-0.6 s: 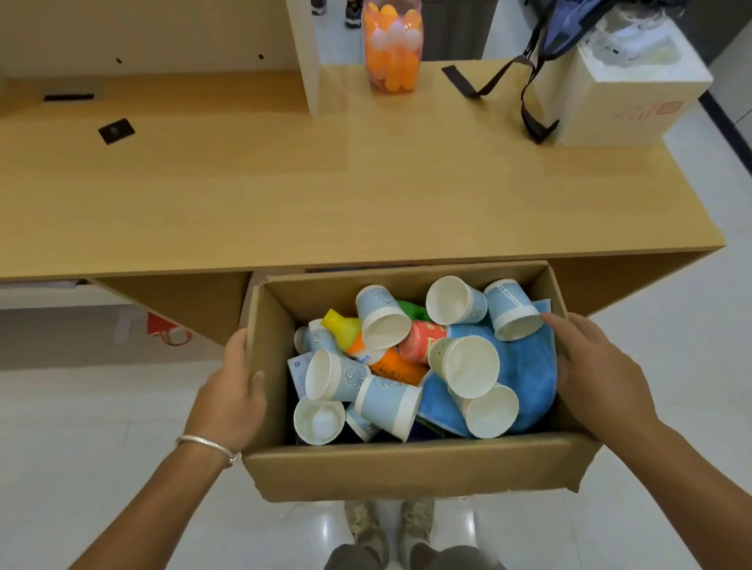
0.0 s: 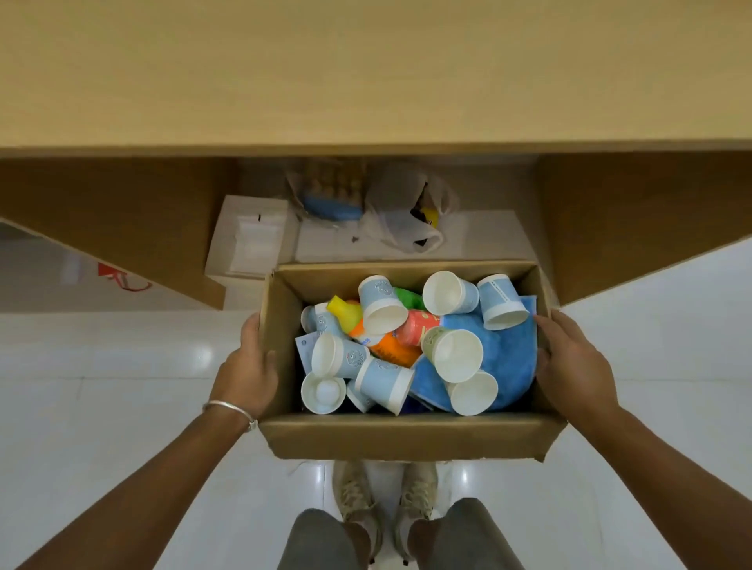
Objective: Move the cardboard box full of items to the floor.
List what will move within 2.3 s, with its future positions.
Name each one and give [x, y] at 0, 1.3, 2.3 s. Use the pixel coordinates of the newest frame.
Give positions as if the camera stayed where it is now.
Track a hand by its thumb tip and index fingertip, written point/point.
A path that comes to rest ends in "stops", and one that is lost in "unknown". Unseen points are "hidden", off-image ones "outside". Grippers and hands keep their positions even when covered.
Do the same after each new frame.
cardboard box full of items: [408, 358] [383, 323] [378, 289]
left hand: [268, 353]/[257, 315] [314, 317]/[305, 298] [312, 282]/[304, 259]
right hand: [537, 330]/[524, 319] [442, 314]/[444, 299] [439, 282]/[439, 261]

